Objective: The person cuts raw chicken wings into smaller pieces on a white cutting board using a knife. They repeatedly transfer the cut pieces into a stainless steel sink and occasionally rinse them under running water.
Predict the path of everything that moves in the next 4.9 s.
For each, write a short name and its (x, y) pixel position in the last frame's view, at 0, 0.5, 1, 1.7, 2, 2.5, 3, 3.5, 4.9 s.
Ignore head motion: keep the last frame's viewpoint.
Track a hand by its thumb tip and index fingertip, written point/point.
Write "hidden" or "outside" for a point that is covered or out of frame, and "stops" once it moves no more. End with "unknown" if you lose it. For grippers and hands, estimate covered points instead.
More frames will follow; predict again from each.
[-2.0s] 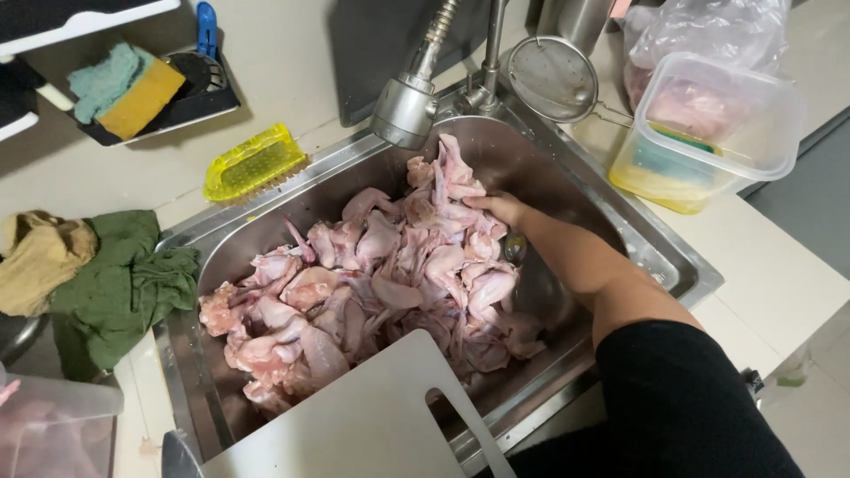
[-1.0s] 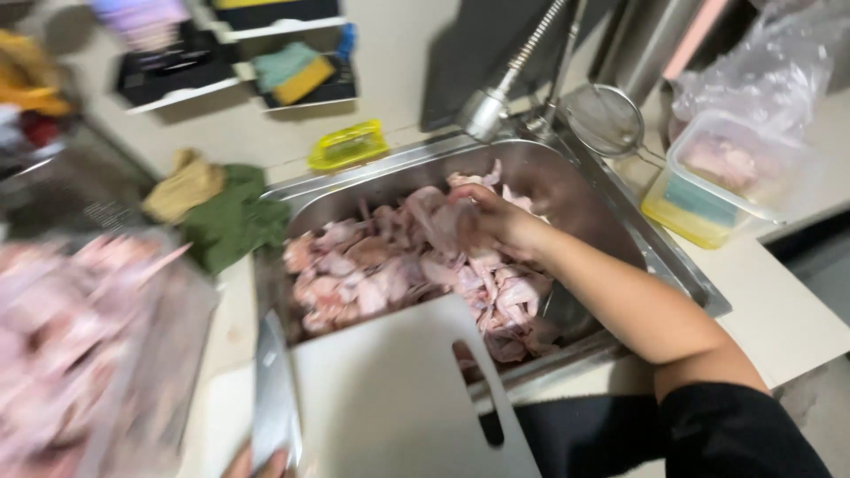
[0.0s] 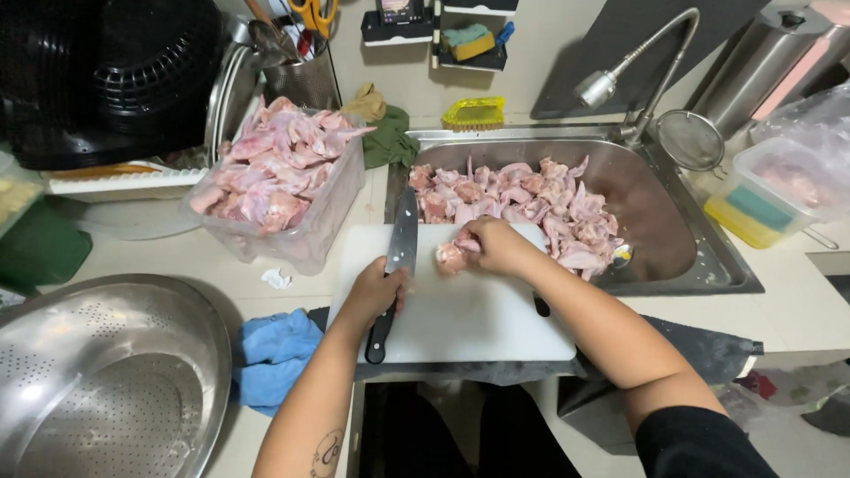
black-handled kitchen knife: (398, 263) (436, 241) (467, 228) (433, 248) (425, 240) (456, 239) (426, 299) (451, 257) (413, 228)
raw chicken wing: (454, 254) (459, 266) (460, 265) (446, 270) (440, 269) (457, 269) (453, 267) (459, 271) hidden
left hand: (405, 269)/(403, 282) (431, 263)/(426, 271) (453, 257)/(446, 242) (424, 261)/(420, 267) (415, 272)/(412, 271) (447, 258)/(445, 264) (403, 318)/(403, 316) (440, 276)/(431, 253) (408, 236)/(408, 231)
right hand: (461, 255)/(460, 239) (470, 267)/(469, 262) (468, 257)/(471, 267) (457, 262)/(462, 276) (460, 266)/(463, 274) (465, 277)/(472, 273) (471, 271)/(477, 265) (469, 276)/(479, 268) (643, 167)/(613, 174)

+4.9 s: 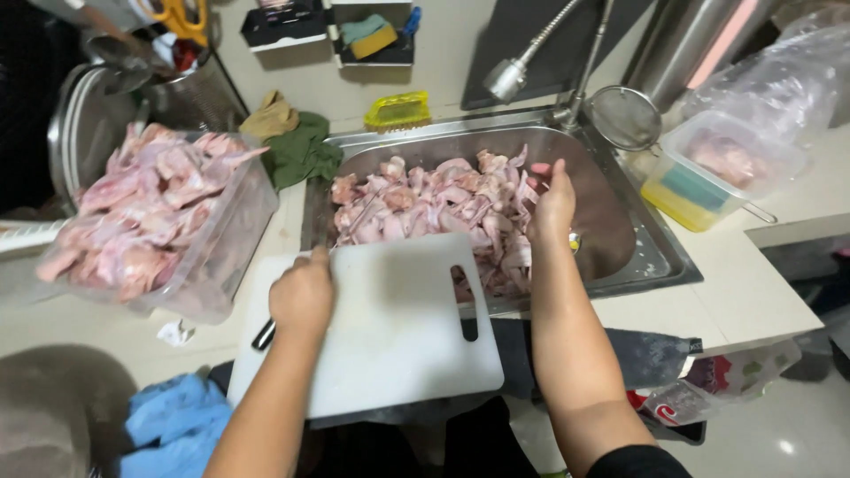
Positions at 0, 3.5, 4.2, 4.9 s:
black-handled kitchen knife: (323, 255) hidden (349, 265) (351, 264)
right hand: (564, 161)/(535, 170) (525, 215)/(522, 212) (520, 219)/(528, 211) (532, 183)/(532, 163)

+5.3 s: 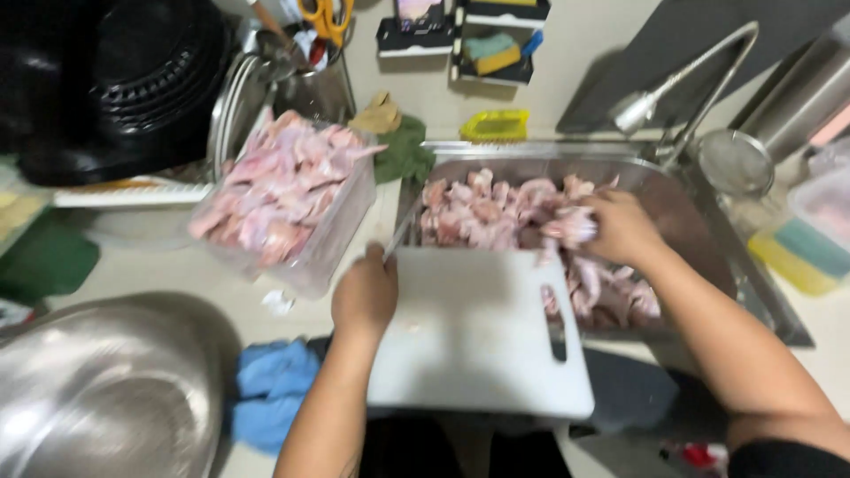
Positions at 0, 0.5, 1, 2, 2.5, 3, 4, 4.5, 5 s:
black-handled kitchen knife: (392, 247) (367, 240) (417, 260) (457, 289) (411, 355) (429, 321) (444, 322) (476, 291) (475, 305)
raw chicken wing: (568, 231) (397, 297) (426, 316) (463, 323) (459, 310) (466, 300) (465, 301) (480, 306) (472, 300)
raw chicken wing: (576, 222) hidden hidden (394, 295) stops
left hand: (389, 258)/(382, 259) (354, 277)/(352, 278) (404, 285)/(399, 282) (444, 314)/(439, 314) (386, 365)/(386, 370) (387, 350)/(390, 332) (404, 340)/(405, 335) (455, 313)/(457, 315) (445, 332)/(450, 336)
right hand: (577, 247)/(575, 204) (406, 292)/(400, 251) (449, 326)/(456, 314) (477, 323)/(486, 323) (479, 314)/(488, 315) (485, 316)/(501, 320) (489, 326)/(499, 319) (486, 324)/(494, 310) (485, 322)/(491, 305)

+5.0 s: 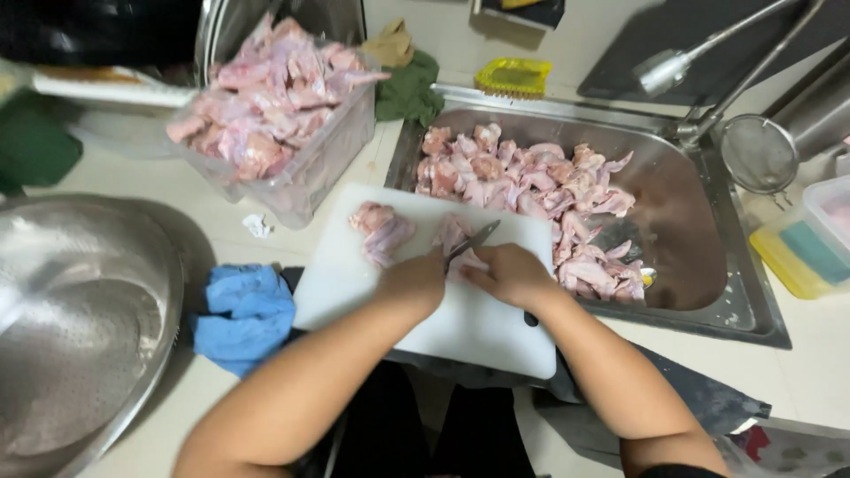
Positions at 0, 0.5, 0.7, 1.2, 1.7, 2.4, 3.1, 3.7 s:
black-handled kitchen knife: (460, 250) (382, 322) (372, 325) (353, 331) (280, 287) (344, 263) (437, 252) (466, 231)
raw chicken wing: (381, 232) (381, 232) (381, 232) (381, 232) (375, 217) (444, 243) (449, 242) (455, 239)
left hand: (425, 271)/(430, 277) (341, 350)/(347, 342) (344, 353)/(336, 349) (336, 346)/(334, 354) (279, 302)/(286, 310) (337, 288)/(334, 291) (400, 277)/(405, 270) (452, 261)/(443, 254)
right hand: (467, 269)/(478, 255) (466, 276)/(453, 238) (449, 279)/(434, 267) (419, 188)/(414, 179) (378, 242)/(371, 224) (459, 245)/(461, 236) (466, 249)/(469, 236) (476, 257)/(474, 248)

